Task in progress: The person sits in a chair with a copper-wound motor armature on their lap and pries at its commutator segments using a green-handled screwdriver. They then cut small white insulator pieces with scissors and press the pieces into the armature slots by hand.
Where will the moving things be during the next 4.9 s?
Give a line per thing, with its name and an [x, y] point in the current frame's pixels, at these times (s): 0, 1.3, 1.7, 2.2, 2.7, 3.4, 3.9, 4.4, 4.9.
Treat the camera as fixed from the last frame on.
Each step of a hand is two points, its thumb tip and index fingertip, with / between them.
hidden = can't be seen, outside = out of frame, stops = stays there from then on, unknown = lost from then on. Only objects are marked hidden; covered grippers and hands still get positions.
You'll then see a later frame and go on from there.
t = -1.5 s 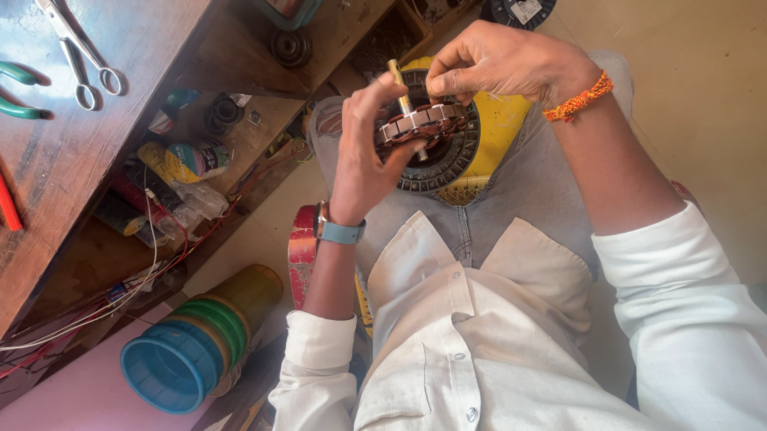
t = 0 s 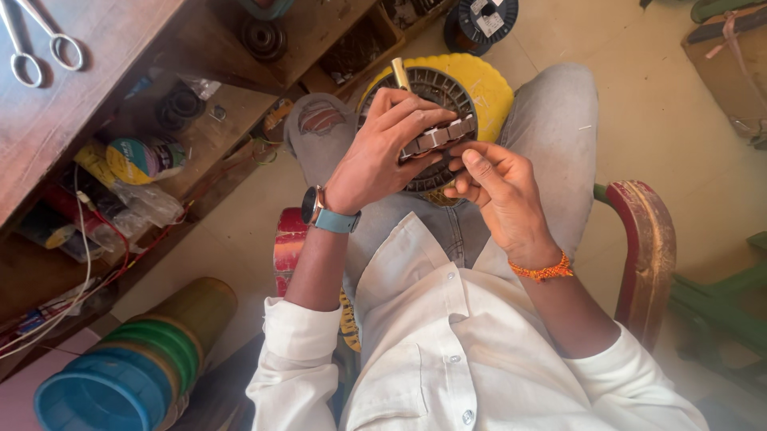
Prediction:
copper-wound motor armature with shaft: [431, 136] [431, 123] [430, 123] [415, 126] [415, 126] [420, 137] [428, 159] [423, 158] [407, 127]
left hand: [436, 161]/[450, 114] [439, 144]/[442, 96] [434, 151]/[455, 136] [434, 199]/[444, 194] [418, 218]/[441, 206] [426, 144]/[416, 129] [436, 191]/[434, 186] [365, 180]/[352, 176] [375, 214]/[373, 201]
right hand: [473, 154]/[456, 153] [513, 165]/[509, 171] [522, 205]/[517, 212] [507, 157]/[490, 155] [439, 162]/[431, 163] [428, 158]/[421, 163] [449, 216]/[440, 217] [444, 129]/[442, 106] [411, 137]/[417, 113]

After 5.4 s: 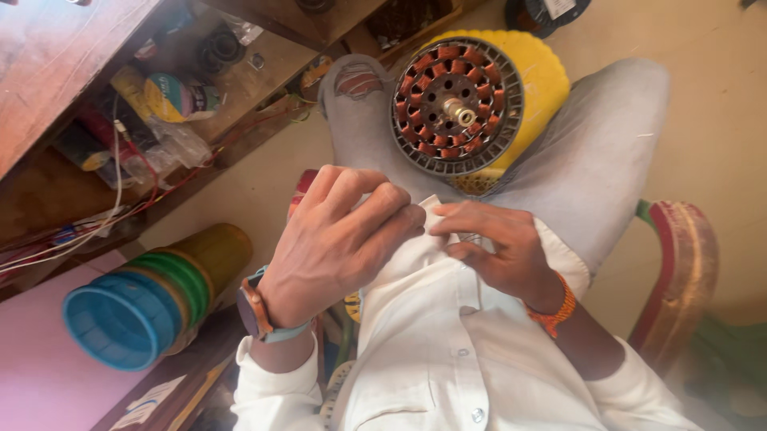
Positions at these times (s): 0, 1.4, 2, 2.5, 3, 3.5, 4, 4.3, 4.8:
left hand: [400, 238]/[410, 214] [458, 174]/[475, 160] [462, 170]/[482, 144] [472, 170]/[490, 146] [470, 174]/[487, 147] [472, 172]/[490, 146] stops
right hand: [441, 246]/[436, 224] [556, 238]/[543, 243] [525, 164]/[544, 161] [503, 166]/[516, 163] [508, 164]/[516, 161] [512, 162]/[522, 160] stops

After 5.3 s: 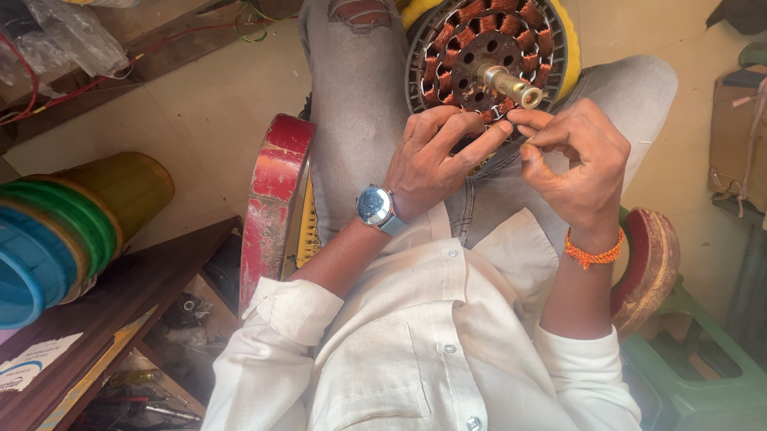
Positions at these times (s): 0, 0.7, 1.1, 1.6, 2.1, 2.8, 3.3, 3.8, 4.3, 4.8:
left hand: [474, 148]/[508, 127] [475, 146]/[512, 123] [477, 145]/[511, 124] [483, 145]/[501, 122] [484, 146]/[500, 123] [476, 148]/[493, 128] [478, 146]/[494, 133] [478, 147]/[491, 134] stops
right hand: [520, 141]/[535, 140] [519, 140]/[537, 139] [520, 142]/[535, 142] [519, 140]/[529, 139] [514, 138]/[521, 132] [548, 184]/[548, 178] [587, 165]/[570, 165] [536, 208]/[537, 175] [546, 221]/[550, 184] [562, 199]/[561, 157]

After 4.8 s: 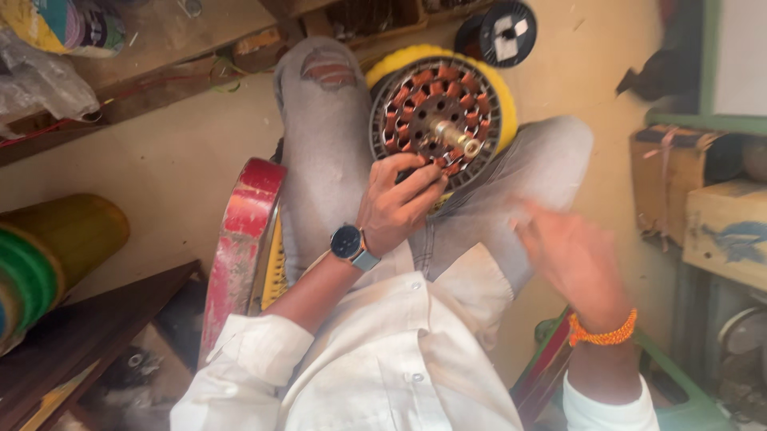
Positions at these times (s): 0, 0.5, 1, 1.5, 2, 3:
left hand: [429, 196]/[444, 180] [434, 192]/[446, 181] [445, 188]/[452, 182] [446, 187]/[454, 182] [441, 189]/[451, 183] [440, 188]/[450, 182]
right hand: [512, 235]/[509, 199] [512, 211]/[531, 156] [511, 209]/[531, 158] [526, 237]/[509, 210] [509, 234]/[491, 210] [588, 212]/[593, 183]

